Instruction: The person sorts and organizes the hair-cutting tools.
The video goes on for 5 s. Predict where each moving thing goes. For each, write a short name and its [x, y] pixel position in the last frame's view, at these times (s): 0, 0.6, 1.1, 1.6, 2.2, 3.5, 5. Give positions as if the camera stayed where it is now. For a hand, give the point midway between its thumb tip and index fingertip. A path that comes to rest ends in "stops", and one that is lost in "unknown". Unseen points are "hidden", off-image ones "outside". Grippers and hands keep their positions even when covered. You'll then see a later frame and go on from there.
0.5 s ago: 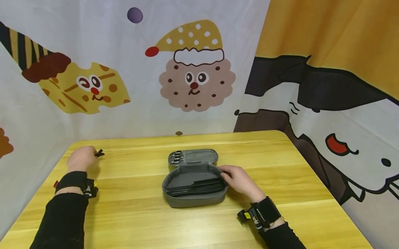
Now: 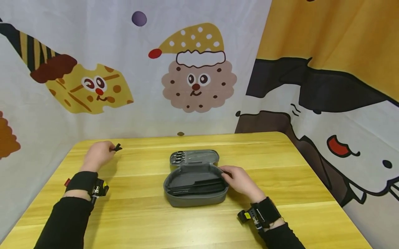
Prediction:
black hair clip: [115, 149] [132, 147] [150, 143] [160, 146] [171, 152] [178, 156] [185, 158]
left hand: [114, 152] [133, 150] [151, 145] [163, 146] [173, 152] [178, 154] [184, 157]
right hand: [221, 173] [220, 173] [221, 173] [220, 173] [220, 173] [196, 160] [189, 168]

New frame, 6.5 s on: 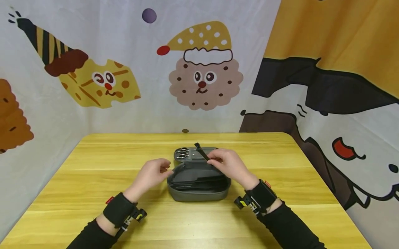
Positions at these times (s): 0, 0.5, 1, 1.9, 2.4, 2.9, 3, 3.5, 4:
black hair clip: [204, 154] [200, 161] [200, 163] [199, 167] [202, 176] stops
left hand: [172, 169] [174, 171] [175, 174] [175, 175] [174, 175] [175, 171] [174, 169] [173, 156] [172, 154]
right hand: [208, 162] [207, 166] [208, 168] [207, 169] [206, 169] [211, 161] [212, 160] [217, 154] [221, 151]

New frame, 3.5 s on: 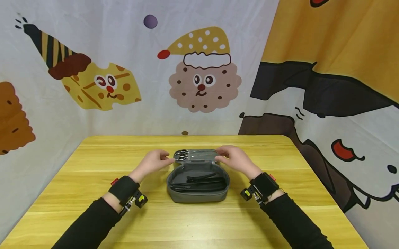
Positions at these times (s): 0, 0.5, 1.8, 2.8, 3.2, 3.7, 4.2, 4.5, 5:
gray zippered tool case: [198, 178] [198, 178] [197, 177] [198, 176] [198, 175] [198, 173] [197, 169] stops
left hand: [172, 158] [172, 155] [175, 157] [177, 155] stops
right hand: [217, 155] [220, 152] [220, 156] [220, 153] [220, 150] [220, 149] [221, 146] [221, 146] [222, 149]

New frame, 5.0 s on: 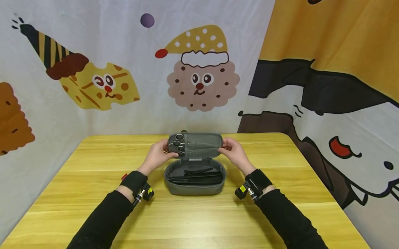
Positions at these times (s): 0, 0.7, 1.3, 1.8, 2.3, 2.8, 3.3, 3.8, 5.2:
gray zippered tool case: [195, 168] [195, 171] [195, 175] stops
left hand: [176, 152] [177, 154] [175, 160] [173, 162] [172, 163] [171, 165] [171, 166] [172, 166] [175, 175]
right hand: [220, 148] [220, 152] [220, 158] [220, 162] [220, 167] [221, 169] [222, 171] [221, 160] [216, 162]

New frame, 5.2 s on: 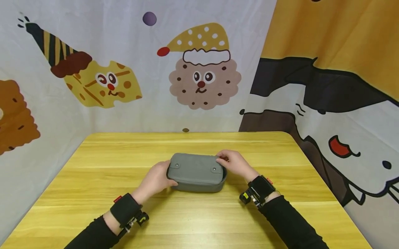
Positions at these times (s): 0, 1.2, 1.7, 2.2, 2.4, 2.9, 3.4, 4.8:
left hand: [177, 172] [177, 153] [178, 152] [177, 152] [176, 152] [176, 152] [176, 152] [186, 161]
right hand: [217, 160] [215, 172] [216, 172] [217, 167] [215, 167] [214, 168] [216, 169] [219, 170]

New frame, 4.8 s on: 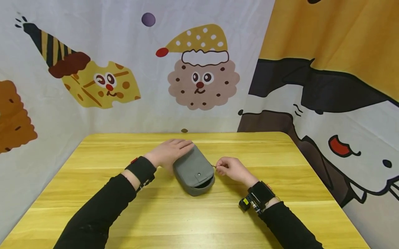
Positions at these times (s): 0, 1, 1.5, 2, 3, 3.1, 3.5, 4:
left hand: [185, 161] [191, 165] [192, 165] [193, 164] [189, 163] stops

